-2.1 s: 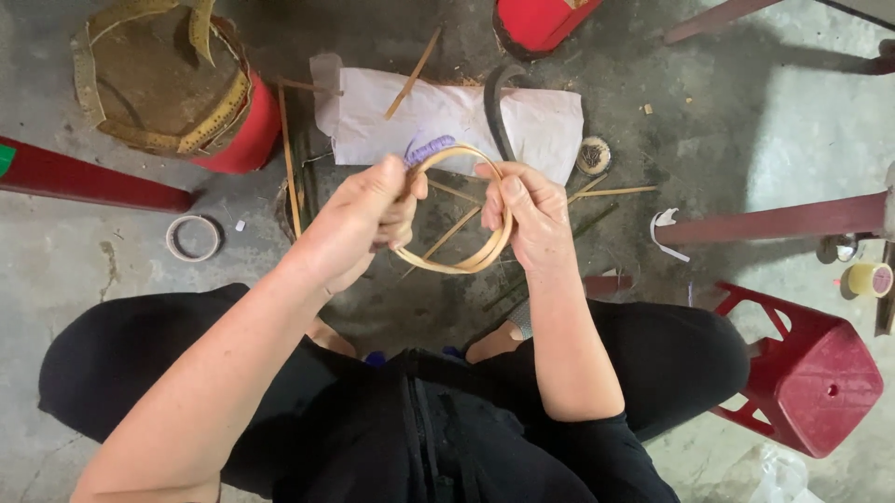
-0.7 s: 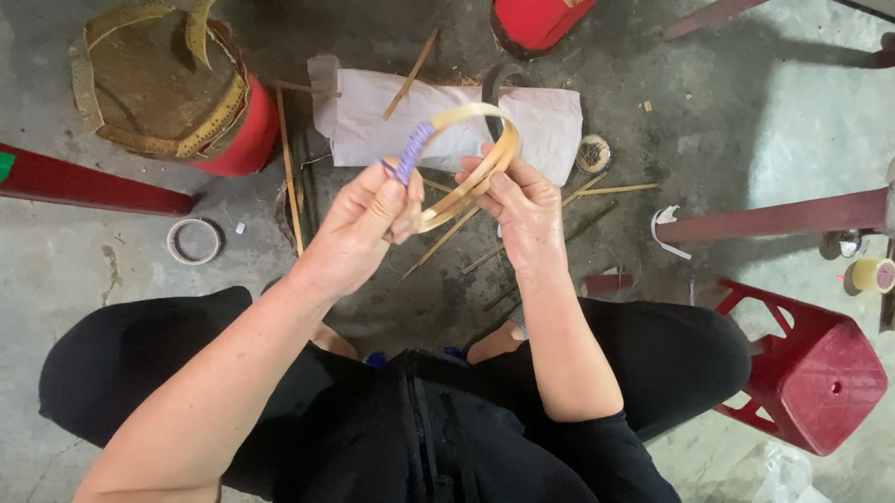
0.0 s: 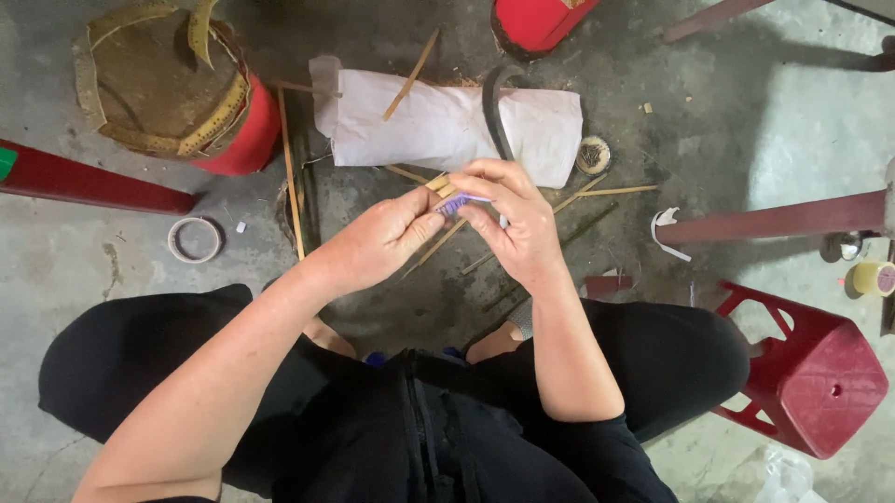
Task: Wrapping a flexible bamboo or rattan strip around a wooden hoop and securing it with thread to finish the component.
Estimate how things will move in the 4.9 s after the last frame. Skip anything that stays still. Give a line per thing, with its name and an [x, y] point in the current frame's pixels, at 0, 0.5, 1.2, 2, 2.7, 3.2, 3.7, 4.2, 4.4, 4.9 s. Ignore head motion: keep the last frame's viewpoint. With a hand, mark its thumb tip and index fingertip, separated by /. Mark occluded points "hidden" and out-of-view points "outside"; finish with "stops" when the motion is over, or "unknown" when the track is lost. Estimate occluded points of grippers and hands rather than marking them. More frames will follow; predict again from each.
flexible bamboo strip: [441, 186] [447, 228] [448, 234] [425, 277] [450, 276] [451, 280] [442, 280] [435, 279] [440, 275] [487, 229]
wooden hoop with purple binding: [454, 204] [453, 209] [452, 214] [401, 175] [443, 218] [448, 225] [442, 235] [437, 228] [444, 219] [574, 80]
left hand: [439, 211]/[434, 226] [442, 208]/[442, 236] [439, 214]/[434, 235] [374, 139]/[382, 172] [411, 174]/[411, 209] [424, 180]/[422, 214] [433, 203]/[437, 228] [427, 172]/[441, 207] [417, 156]/[443, 179] [356, 135]/[359, 110]
right hand: [459, 205]/[450, 176] [457, 205]/[457, 191] [455, 210]/[454, 196] [507, 159]/[505, 133] [493, 121]/[484, 96] [479, 149]/[469, 126] [475, 190]/[454, 180] [481, 190]/[467, 183] [497, 174]/[483, 167] [691, 95]/[688, 72]

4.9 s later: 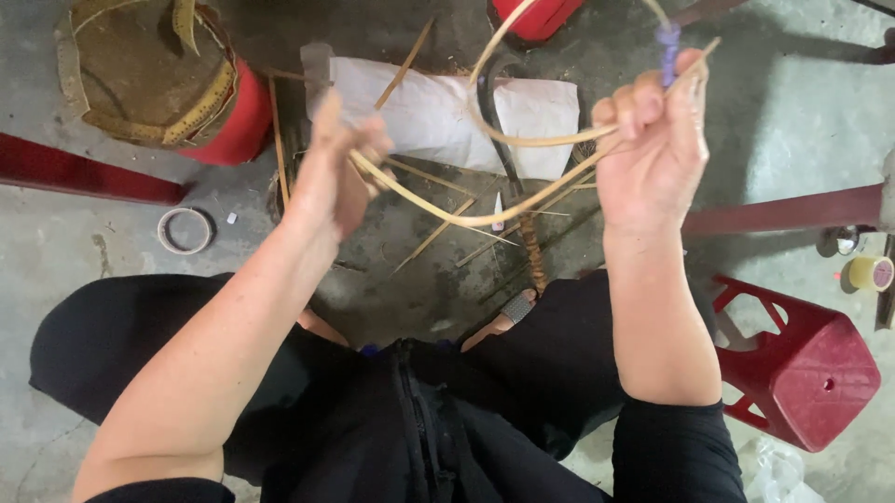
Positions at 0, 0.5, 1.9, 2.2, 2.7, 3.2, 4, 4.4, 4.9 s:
flexible bamboo strip: [482, 219] [453, 191] [428, 238] [439, 244] [443, 249] [442, 252] [445, 246] [447, 246] [468, 231]
wooden hoop with purple binding: [571, 67] [545, 105] [458, 190] [459, 195] [453, 202] [451, 207] [462, 222] stops
left hand: [350, 124]/[353, 99] [313, 87]/[342, 59] [407, 90]/[436, 54] [431, 118]/[461, 93] [437, 132]/[479, 121] [450, 165]/[457, 199] [451, 197]/[420, 241] [451, 210]/[443, 248] [456, 212]/[437, 251]
right hand: [688, 82]/[685, 59] [652, 85]/[649, 72] [525, 167]/[516, 162] [519, 170]/[509, 165] [510, 178]/[503, 171] [516, 170]/[497, 172] [502, 198]/[498, 200] [492, 214]/[496, 213] [479, 222]/[488, 216]

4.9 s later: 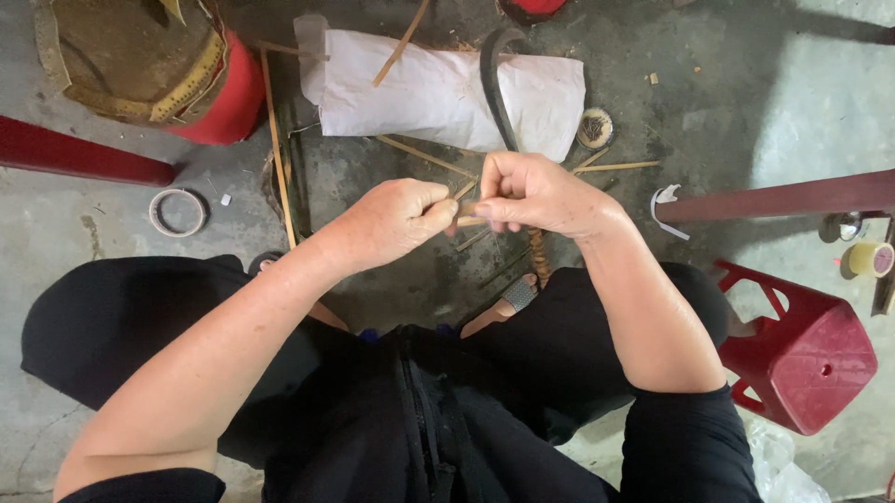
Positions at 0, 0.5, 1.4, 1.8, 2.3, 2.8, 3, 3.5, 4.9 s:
flexible bamboo strip: [468, 221] [464, 249] [450, 203] [450, 200] [463, 194] [521, 84] [507, 94] [501, 233] [446, 241]
wooden hoop with purple binding: [466, 217] [487, 208] [427, 111] [415, 105] [354, 97] [385, 120] [389, 126] [450, 187] [464, 204]
left hand: [456, 201]/[436, 241] [447, 146]/[452, 182] [313, 52]/[344, 102] [316, 51]/[352, 94] [321, 50]/[353, 93] [365, 64]/[408, 87] [372, 70]/[409, 95] [464, 136]/[485, 160] [399, 75]/[420, 94]
right hand: [480, 212]/[489, 206] [501, 158]/[475, 154] [489, 212]/[470, 181] [487, 200]/[492, 185] [490, 194]/[494, 147] [473, 195]/[477, 186] [464, 199]/[476, 200] [514, 181]/[518, 145] [531, 156]/[523, 140]

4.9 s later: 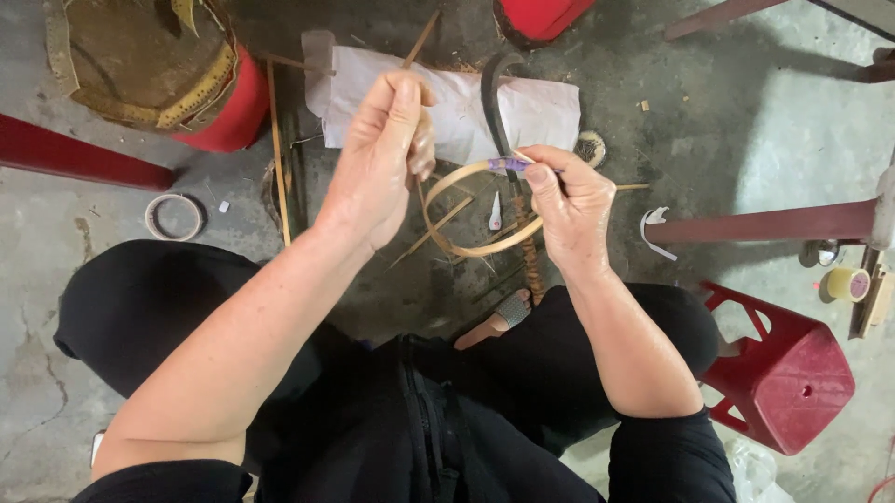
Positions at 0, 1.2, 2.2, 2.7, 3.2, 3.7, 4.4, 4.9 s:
flexible bamboo strip: [450, 247] [472, 251] [463, 259] [468, 253] [541, 204] [605, 160] [466, 228] [481, 213]
wooden hoop with purple binding: [482, 207] [486, 209] [475, 225] [488, 156] [449, 213] stops
left hand: [413, 90]/[430, 107] [465, 149]/[480, 153] [483, 182]/[486, 181] [445, 118]/[456, 114] [339, 161]/[349, 172] [451, 148]/[455, 112] [464, 197]/[472, 210] [456, 214]/[459, 232]
right hand: [532, 168]/[524, 153] [520, 174]/[517, 158] [506, 189]/[496, 173] [564, 127]/[550, 123] [785, 114]/[781, 96] [848, 123]/[842, 97] [541, 179]/[524, 158] [496, 219]/[488, 202]

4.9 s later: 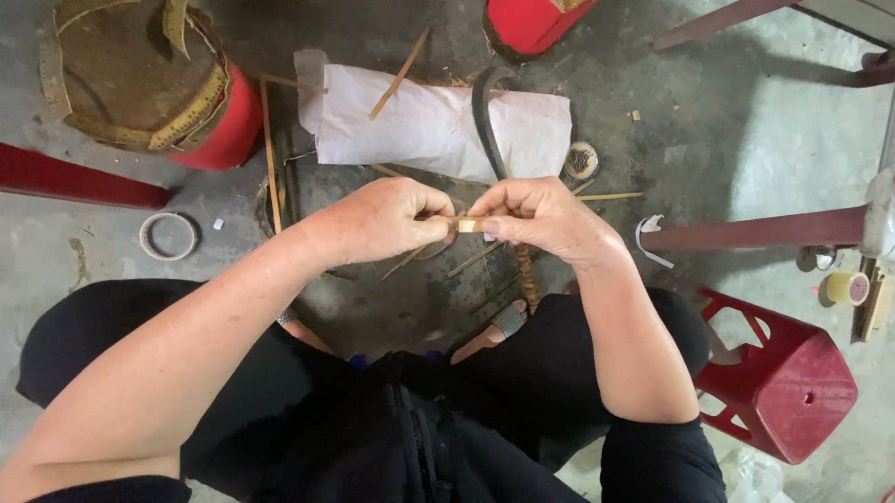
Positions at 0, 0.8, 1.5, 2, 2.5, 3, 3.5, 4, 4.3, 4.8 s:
flexible bamboo strip: [468, 225] [443, 154] [459, 59] [475, 179] [442, 181] [448, 215] [456, 235] [376, 88] [334, 80] [383, 119]
left hand: [442, 227]/[446, 245] [455, 222]/[435, 228] [445, 196]/[433, 204] [424, 242]/[433, 246] [416, 285]/[410, 273] [412, 279]/[412, 276] [419, 290]/[419, 290] [305, 126]/[315, 146] [262, 107]/[271, 113] [322, 143]/[342, 142]
right hand: [484, 230]/[476, 214] [494, 229]/[477, 210] [468, 206]/[474, 206] [518, 203]/[514, 151] [450, 323]/[440, 190] [459, 298]/[455, 168] [526, 195]/[503, 151] [497, 181]/[477, 179] [439, 234]/[432, 237] [386, 319]/[385, 322]

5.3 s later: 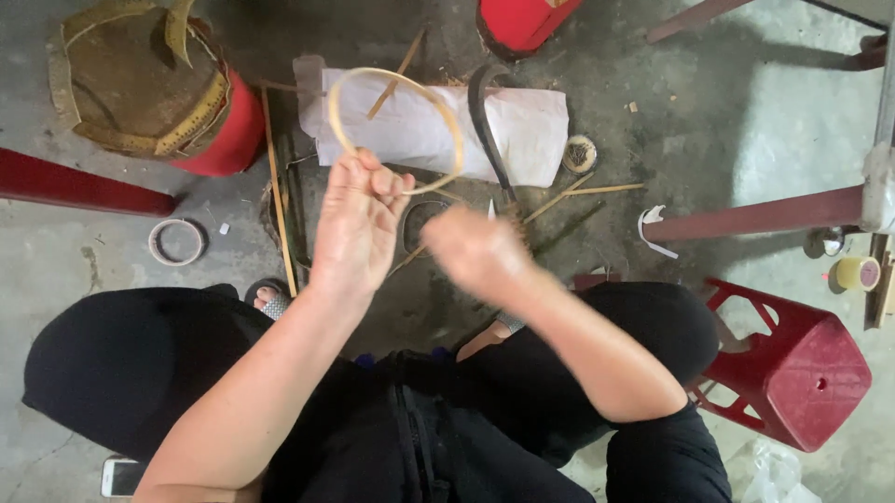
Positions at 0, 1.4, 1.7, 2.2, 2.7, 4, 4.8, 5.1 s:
flexible bamboo strip: [396, 130] [419, 150] [443, 170] [431, 170] [363, 81] hidden [411, 64] [425, 52]
loose purple string: hidden hidden hidden hidden hidden [624, 290] [624, 205] [623, 110]
left hand: [349, 161]/[371, 164] [443, 217]/[437, 221] [459, 228]/[454, 228] [432, 204]/[441, 220] [379, 160]/[371, 164] [331, 75]/[347, 78] [386, 90]/[402, 86] [406, 80]/[430, 64]
right hand: [431, 228]/[430, 226] [430, 230]/[451, 242] [529, 150]/[512, 136] [517, 182]/[522, 189] [394, 144]/[386, 122] [556, 241]/[558, 238] [616, 182]/[627, 167] [610, 99]/[613, 87]

